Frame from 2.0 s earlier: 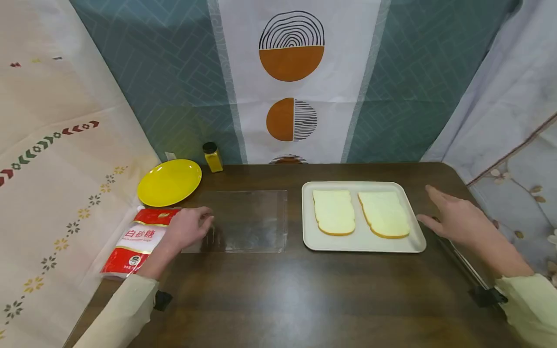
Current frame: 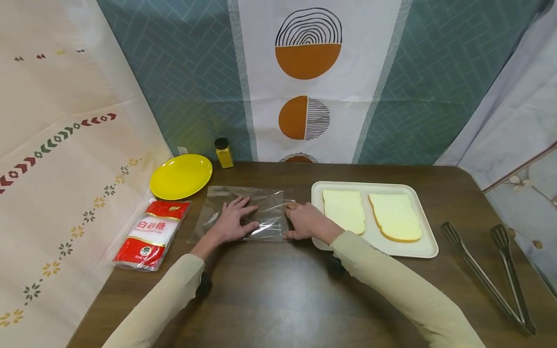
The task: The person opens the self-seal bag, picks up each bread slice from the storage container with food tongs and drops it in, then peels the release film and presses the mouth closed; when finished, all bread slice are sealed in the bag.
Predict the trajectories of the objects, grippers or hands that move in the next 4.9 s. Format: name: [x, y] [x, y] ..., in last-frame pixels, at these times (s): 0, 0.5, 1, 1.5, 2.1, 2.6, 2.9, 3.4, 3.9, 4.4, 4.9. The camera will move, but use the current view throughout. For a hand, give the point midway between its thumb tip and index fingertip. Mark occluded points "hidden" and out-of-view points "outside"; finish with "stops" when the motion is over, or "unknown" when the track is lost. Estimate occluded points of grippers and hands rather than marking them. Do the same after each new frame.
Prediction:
left hand: [254, 216] [252, 213] [247, 208] stops
right hand: [282, 224] [282, 224] [282, 224] [282, 226] [276, 227] [278, 226] [295, 219] [424, 219] [504, 265] [495, 269] [497, 272]

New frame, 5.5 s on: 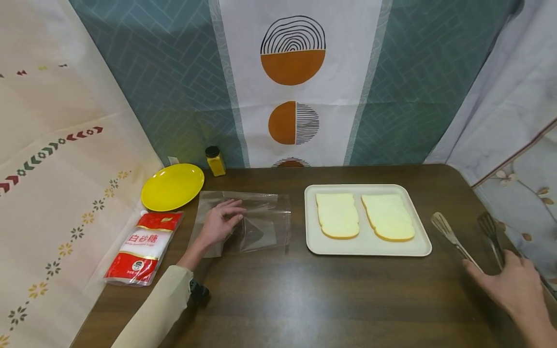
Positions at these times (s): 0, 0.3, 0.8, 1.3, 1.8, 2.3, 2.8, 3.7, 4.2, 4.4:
metal food tongs: [487, 264] [470, 261] [434, 260] [421, 259] [416, 258] [417, 257] [417, 256] [422, 255] [417, 250] [405, 249]
white bread slice: [388, 217] [388, 217] [388, 217] [388, 217] [388, 217] [388, 217] [391, 211] [388, 208] [376, 207] [360, 210]
right hand: [490, 257] [470, 256] [433, 257] [419, 257] [412, 259] [413, 260] [413, 262] [418, 258] [412, 253] [402, 251]

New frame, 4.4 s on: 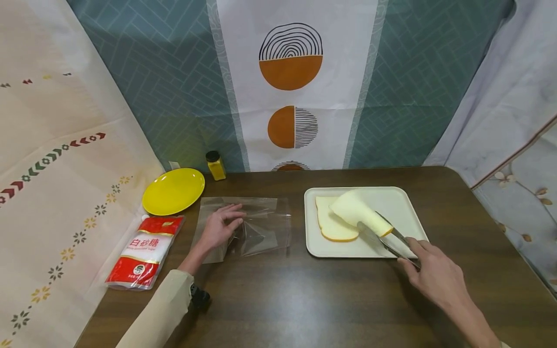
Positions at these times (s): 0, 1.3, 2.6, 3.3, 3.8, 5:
metal food tongs: [402, 249] [350, 237] [321, 230] [302, 228] [299, 227] [291, 226]
white bread slice: [359, 212] [302, 227] [275, 228] [258, 229] [255, 229] [250, 227]
right hand: [401, 252] [350, 239] [319, 232] [299, 229] [295, 228] [288, 226]

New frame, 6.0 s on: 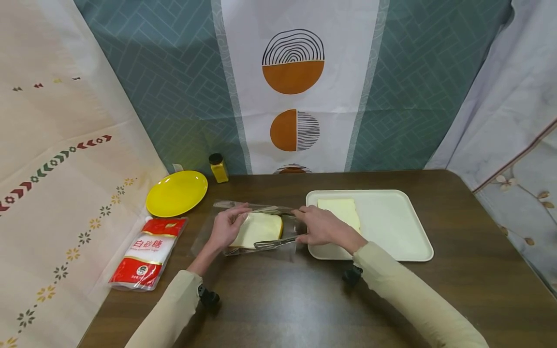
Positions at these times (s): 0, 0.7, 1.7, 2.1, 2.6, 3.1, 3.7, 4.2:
metal food tongs: [294, 226] [301, 222] [331, 224] [351, 226] [367, 238] [366, 249] [357, 257] [354, 258]
right hand: [292, 227] [298, 223] [329, 225] [350, 226] [366, 244] [365, 258] [356, 260] [351, 262]

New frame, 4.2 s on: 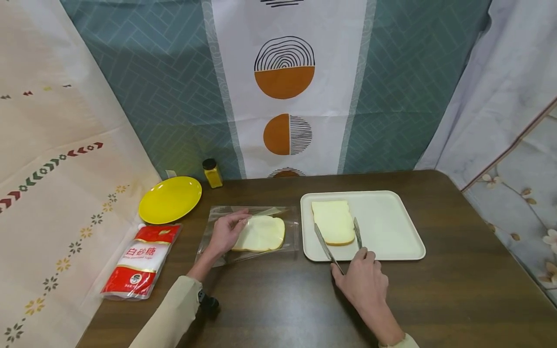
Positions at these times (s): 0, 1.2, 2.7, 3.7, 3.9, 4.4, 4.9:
metal food tongs: [348, 258] [349, 256] [356, 256] [364, 260] [359, 259] [352, 255] [343, 245]
white bread slice: [333, 222] [333, 222] [334, 214] [319, 224] [313, 227] [304, 232] [293, 231]
right hand: [346, 263] [348, 263] [355, 264] [360, 261] [357, 260] [350, 257] [341, 247]

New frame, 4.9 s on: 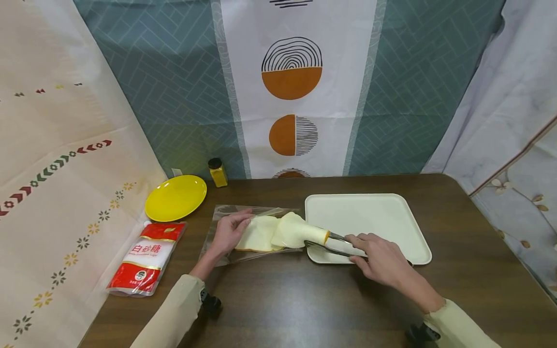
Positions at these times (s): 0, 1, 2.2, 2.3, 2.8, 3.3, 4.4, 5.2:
metal food tongs: [347, 247] [319, 236] [298, 232] [298, 232] [296, 231] [290, 230] [296, 229] [326, 231]
white bread slice: [298, 232] [271, 229] [259, 229] [259, 229] [256, 229] [255, 229] [260, 231] [261, 231]
right hand: [346, 250] [316, 237] [295, 233] [295, 232] [294, 231] [289, 230] [294, 230] [324, 231]

